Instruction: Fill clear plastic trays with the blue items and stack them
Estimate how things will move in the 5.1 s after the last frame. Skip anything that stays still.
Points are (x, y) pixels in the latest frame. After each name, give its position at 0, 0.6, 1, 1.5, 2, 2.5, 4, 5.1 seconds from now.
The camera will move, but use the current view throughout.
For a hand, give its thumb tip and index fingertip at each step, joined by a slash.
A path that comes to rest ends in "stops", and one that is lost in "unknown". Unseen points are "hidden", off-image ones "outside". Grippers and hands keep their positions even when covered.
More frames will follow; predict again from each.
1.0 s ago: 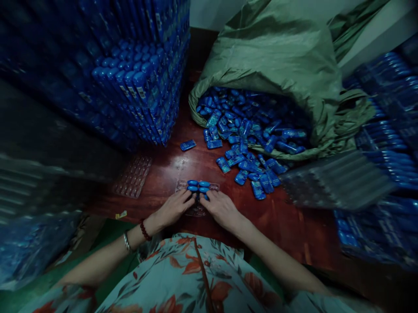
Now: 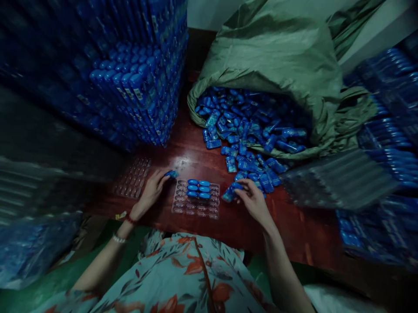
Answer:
small blue packet: (171, 175) (189, 203) (191, 203) hidden hidden hidden (199, 179) (199, 179)
small blue packet: (231, 192) (203, 204) (201, 202) (203, 199) (204, 199) (209, 182) stops
small blue packet: hidden hidden hidden hidden hidden hidden (188, 205) (198, 184)
small blue packet: hidden hidden hidden hidden hidden hidden (202, 207) (208, 188)
left hand: (168, 176)/(172, 172) (180, 206)/(184, 198) (187, 217)/(196, 214) (190, 211)/(203, 207) (188, 210)/(200, 203) (190, 202)/(199, 193) (179, 209)/(190, 203) (211, 147)/(213, 139)
right hand: (233, 188)/(233, 183) (212, 209)/(204, 203) (210, 205)/(202, 201) (209, 205)/(201, 199) (206, 204)/(200, 201) (223, 190)/(218, 183) (214, 212)/(202, 205) (232, 167)/(233, 158)

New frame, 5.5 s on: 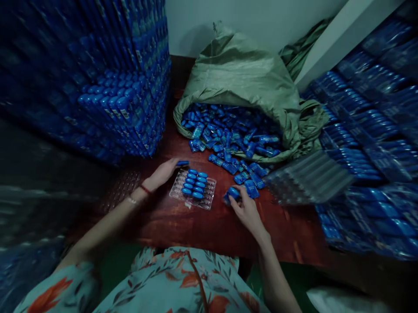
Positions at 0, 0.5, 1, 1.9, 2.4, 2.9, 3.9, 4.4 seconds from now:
small blue packet: (182, 163) (177, 201) (186, 203) (182, 203) stops
small blue packet: (233, 194) (195, 204) (196, 204) (193, 206) stops
small blue packet: hidden hidden hidden hidden (213, 157) (169, 164) (177, 173) (176, 175)
small blue packet: hidden hidden hidden (234, 168) (225, 174) (223, 171) (206, 180) (207, 182)
left hand: (178, 166)/(183, 159) (170, 206)/(177, 200) (174, 209)/(186, 201) (193, 165)/(197, 164) (212, 161)/(213, 157) (167, 164)/(171, 162) (176, 175)/(180, 176) (195, 147)/(195, 138)
right hand: (229, 197)/(229, 187) (204, 208)/(194, 202) (204, 208)/(192, 203) (233, 168)/(232, 163) (223, 178)/(227, 168) (221, 174)/(223, 163) (209, 180)/(202, 180) (209, 150)/(205, 144)

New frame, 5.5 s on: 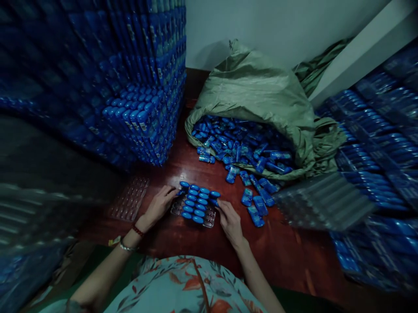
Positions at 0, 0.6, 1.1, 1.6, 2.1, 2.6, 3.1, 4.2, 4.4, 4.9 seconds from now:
small blue packet: hidden hidden (228, 170) (223, 188) (262, 259) hidden hidden hidden hidden hidden
small blue packet: hidden hidden (202, 150) (200, 155) (200, 155) (200, 155) (194, 161) (177, 200) (179, 200) (177, 196)
small blue packet: hidden hidden hidden hidden (227, 190) (227, 190) (224, 188) (212, 203) stops
left hand: (172, 195)/(181, 190) (181, 195)/(188, 193) (207, 161)/(210, 158) (217, 184)/(218, 185) (194, 160)/(197, 152) (196, 162)/(197, 153) (196, 164)/(195, 161) (172, 203)/(179, 197) (173, 205)/(183, 198) (172, 202)/(184, 195)
right hand: (221, 209)/(214, 200) (220, 206)/(208, 197) (227, 174)/(231, 174) (224, 191)/(225, 180) (270, 270)/(262, 253) (303, 299)/(313, 282) (226, 193)/(228, 190) (220, 212)/(206, 205) (219, 209)/(206, 205) (211, 207)/(205, 205)

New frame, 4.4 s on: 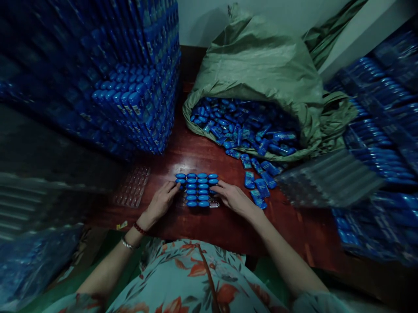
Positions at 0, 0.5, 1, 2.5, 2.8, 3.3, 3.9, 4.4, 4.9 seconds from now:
small blue packet: (214, 188) (211, 187) (217, 200) stops
small blue packet: hidden hidden hidden (163, 196) (180, 200) (183, 202) (181, 197) stops
small blue packet: hidden hidden (251, 179) (236, 213) (218, 208) stops
small blue packet: hidden hidden hidden (209, 167) (209, 167) (209, 167) (209, 167) (182, 168) (174, 206)
small blue packet: hidden hidden hidden (212, 176) (212, 176) (212, 176) (212, 176) (241, 194) (218, 215)
left hand: (175, 192)/(184, 184) (174, 188)/(185, 182) (186, 183)/(189, 170) (163, 197)/(165, 187) (175, 203)/(180, 198) (181, 208)/(187, 206) (197, 170)/(198, 165) (179, 170)/(178, 168) (167, 209)/(174, 203)
right hand: (220, 193)/(208, 189) (212, 192)/(207, 190) (245, 180)/(249, 172) (239, 213)/(237, 205) (225, 215)/(218, 209) (220, 212)/(213, 208) (223, 180)/(221, 175) (243, 199)/(241, 193) (226, 220)/(219, 212)

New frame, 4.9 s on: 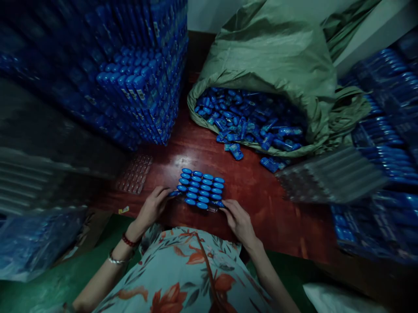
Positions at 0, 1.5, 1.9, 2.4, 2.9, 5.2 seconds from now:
small blue packet: hidden (240, 140) (215, 159) (157, 178) (176, 200) hidden
small blue packet: (236, 153) (240, 190) (242, 213) (213, 213) (210, 210) hidden
left hand: (168, 196)/(175, 191) (236, 150)/(239, 149) (212, 164)/(219, 156) (158, 177)/(157, 173) (169, 204)/(179, 200) (135, 148)/(128, 132)
right hand: (225, 209)/(219, 202) (238, 196)/(239, 184) (245, 219)/(243, 208) (224, 220)/(212, 210) (217, 213)/(209, 210) (172, 78)/(173, 71)

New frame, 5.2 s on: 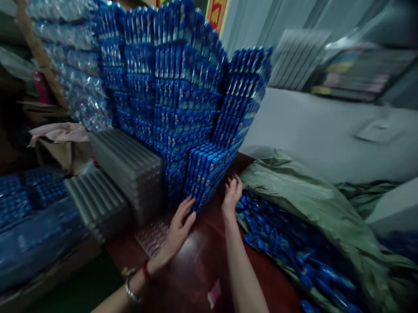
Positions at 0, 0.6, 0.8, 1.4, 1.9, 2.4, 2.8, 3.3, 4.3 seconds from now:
clear plastic tray: (154, 235) (215, 301) (222, 304) stops
bunch of blue packets: hidden hidden hidden (264, 221) (249, 228) (233, 246) (230, 250) (221, 246) (230, 251)
left hand: (192, 215)/(191, 201) outside outside (257, 203)/(253, 197) (250, 212)/(249, 210) (225, 234)/(229, 229) (202, 239)/(205, 226) (211, 256)/(218, 239) (205, 239)/(207, 230)
right hand: (232, 183)/(231, 177) (254, 246)/(251, 241) (291, 235)/(293, 234) (280, 219)/(285, 217) (254, 217)/(256, 211) (239, 250)/(240, 236) (260, 278)/(256, 262) (226, 257)/(223, 239) (236, 249)/(233, 237)

